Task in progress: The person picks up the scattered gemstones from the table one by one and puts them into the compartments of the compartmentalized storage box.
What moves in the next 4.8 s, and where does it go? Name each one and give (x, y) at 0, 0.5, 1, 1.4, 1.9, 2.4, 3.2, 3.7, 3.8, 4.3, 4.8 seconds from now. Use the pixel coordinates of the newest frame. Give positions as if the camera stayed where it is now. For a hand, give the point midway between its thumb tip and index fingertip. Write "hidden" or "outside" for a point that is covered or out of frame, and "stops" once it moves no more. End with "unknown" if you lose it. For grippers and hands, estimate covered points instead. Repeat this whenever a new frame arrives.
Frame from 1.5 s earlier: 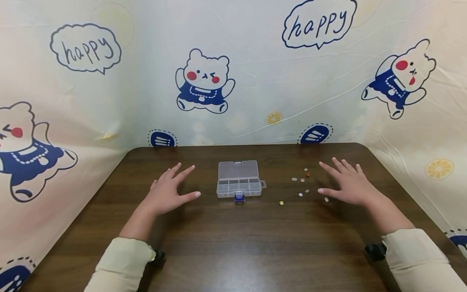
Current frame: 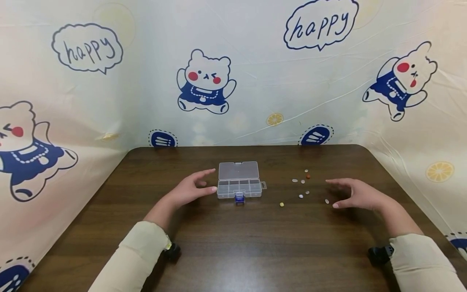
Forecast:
pale pinkish gemstone: (327, 201) (327, 201) (327, 201) (326, 202) (326, 202) (325, 201) (309, 192) (302, 188) (301, 187) (292, 183) (279, 176)
left hand: (209, 179) (212, 182) (213, 183) (215, 184) (216, 187) stops
right hand: (323, 194) (322, 199) (320, 204) (320, 203) (319, 204) (318, 202) (302, 191) (295, 188) (293, 186) (284, 182) (272, 177)

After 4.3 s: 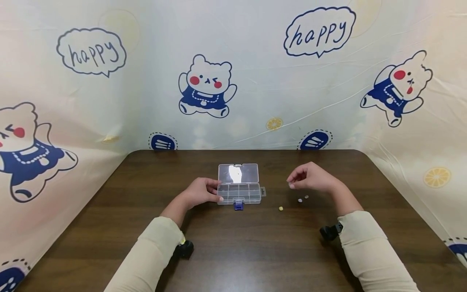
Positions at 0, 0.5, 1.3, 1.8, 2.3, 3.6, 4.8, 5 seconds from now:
pale pinkish gemstone: (291, 186) (279, 180) (266, 179) (261, 181) (258, 184) (251, 188) stops
right hand: (283, 185) (271, 180) (257, 179) (253, 181) (250, 184) (252, 183) (267, 186) (272, 187)

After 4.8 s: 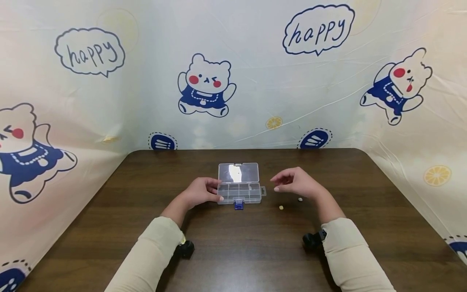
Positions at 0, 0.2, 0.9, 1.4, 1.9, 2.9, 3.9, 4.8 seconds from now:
small gray gemstone: hidden hidden hidden hidden (307, 196) (307, 196) (306, 193) (298, 186)
right hand: (267, 186) (272, 187) (285, 190) (296, 191) (302, 193) (300, 197) (300, 194) (291, 187)

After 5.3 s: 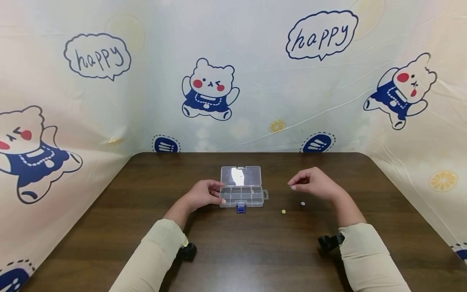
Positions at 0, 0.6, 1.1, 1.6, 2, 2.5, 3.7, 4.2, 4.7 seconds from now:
small gray gemstone: (291, 187) (281, 182) (273, 181) (263, 182) (260, 186) (258, 191) (260, 200) stops
right hand: (285, 188) (275, 183) (265, 182) (257, 184) (253, 187) (251, 192) (254, 196) (259, 196) (265, 196)

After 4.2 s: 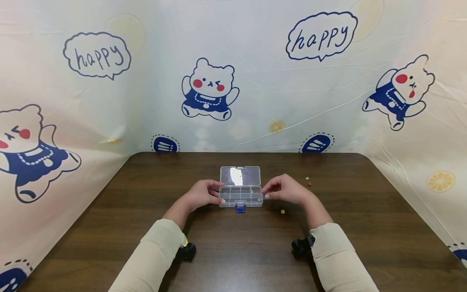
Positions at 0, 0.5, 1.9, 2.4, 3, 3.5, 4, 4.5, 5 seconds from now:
yellow gemstone: (282, 212) (282, 212) (282, 212) (282, 212) (282, 212) (283, 211) (282, 210) (280, 206) (275, 202)
right hand: (258, 195) (264, 196) (279, 202) (281, 205) (278, 211) (276, 213) (276, 212) (273, 208) (268, 204)

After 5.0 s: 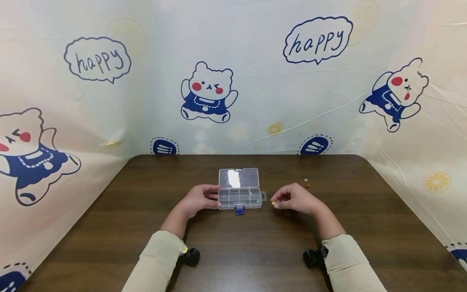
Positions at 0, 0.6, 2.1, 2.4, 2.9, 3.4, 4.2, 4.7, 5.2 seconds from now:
yellow gemstone: (274, 203) (270, 199) (252, 188) (250, 186) (247, 185) (245, 186) (246, 192) (242, 196) (242, 196)
right hand: (267, 205) (262, 201) (245, 189) (244, 187) (240, 187) (238, 188) (239, 192) (241, 192) (245, 193)

